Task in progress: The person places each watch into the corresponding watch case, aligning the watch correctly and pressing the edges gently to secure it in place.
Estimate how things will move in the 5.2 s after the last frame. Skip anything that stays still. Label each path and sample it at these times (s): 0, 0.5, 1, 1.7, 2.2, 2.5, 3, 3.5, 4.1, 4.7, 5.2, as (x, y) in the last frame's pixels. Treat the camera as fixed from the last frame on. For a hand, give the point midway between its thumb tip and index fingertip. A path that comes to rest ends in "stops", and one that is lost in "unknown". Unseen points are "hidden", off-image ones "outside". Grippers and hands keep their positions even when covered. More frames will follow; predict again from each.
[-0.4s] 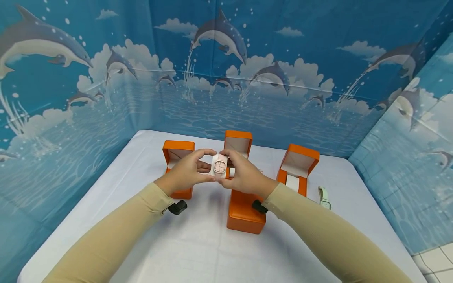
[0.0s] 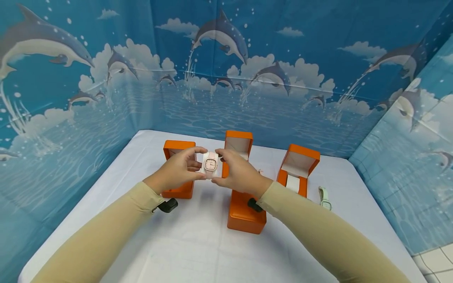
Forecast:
pink watch on white cushion: (210, 164) (189, 168) (178, 171) (176, 178) stops
left hand: (215, 164) (196, 167) (183, 171) (182, 178) stops
right hand: (220, 166) (200, 168) (189, 176) (189, 185) (187, 186) (188, 184) (186, 183) (190, 186) stops

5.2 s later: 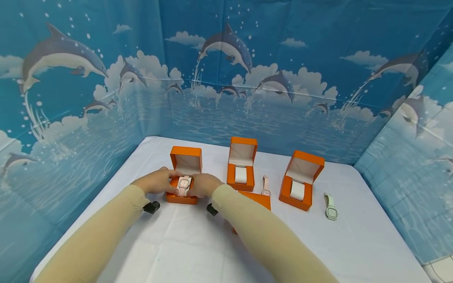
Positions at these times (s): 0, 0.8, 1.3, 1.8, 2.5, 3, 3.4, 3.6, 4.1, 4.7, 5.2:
orange hinged watch box: (185, 175) (186, 175) (185, 176) (185, 177) (184, 182) (185, 184) (186, 186) stops
left hand: (189, 184) (188, 147) (187, 148) (187, 152) (184, 165) (182, 177) (182, 185) (182, 188) stops
right hand: (196, 188) (205, 151) (204, 153) (202, 154) (200, 168) (202, 181) (204, 187) (204, 189) (203, 189) (204, 191) (211, 182)

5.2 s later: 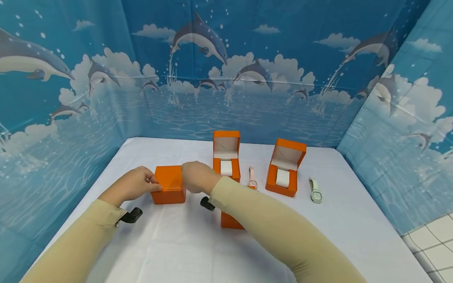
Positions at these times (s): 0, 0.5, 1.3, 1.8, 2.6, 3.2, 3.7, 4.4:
left hand: (166, 189) (196, 166) (232, 164) (231, 168) stops
right hand: (193, 180) (242, 155) (259, 184) (257, 184) (258, 186) (260, 186) stops

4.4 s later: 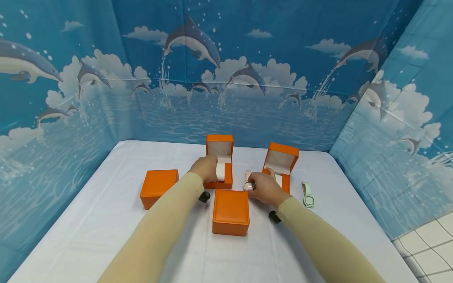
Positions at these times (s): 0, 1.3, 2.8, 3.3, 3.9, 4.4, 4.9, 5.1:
white watch cushion: (220, 171) (221, 166) (232, 167) stops
pink wristwatch: (248, 185) (250, 174) (243, 166) (241, 165) stops
left hand: (224, 172) (226, 166) (237, 166) stops
right hand: (255, 189) (255, 177) (249, 167) (247, 166) stops

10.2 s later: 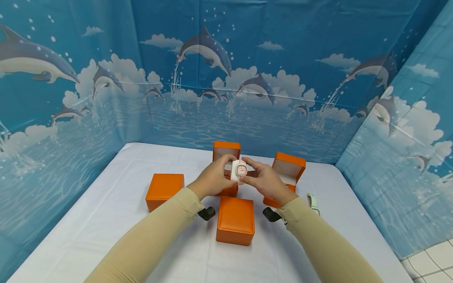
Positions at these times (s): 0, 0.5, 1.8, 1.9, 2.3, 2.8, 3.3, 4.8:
pink wristwatch: (241, 171) (239, 169) (238, 171) (238, 171) (237, 170) (236, 170) (235, 168) (230, 168)
left hand: (244, 171) (243, 170) (242, 171) (242, 171) (241, 171) (240, 170) (239, 169) (234, 170)
right hand: (248, 167) (246, 166) (244, 168) (244, 168) (242, 168) (242, 167) (240, 165) (238, 168)

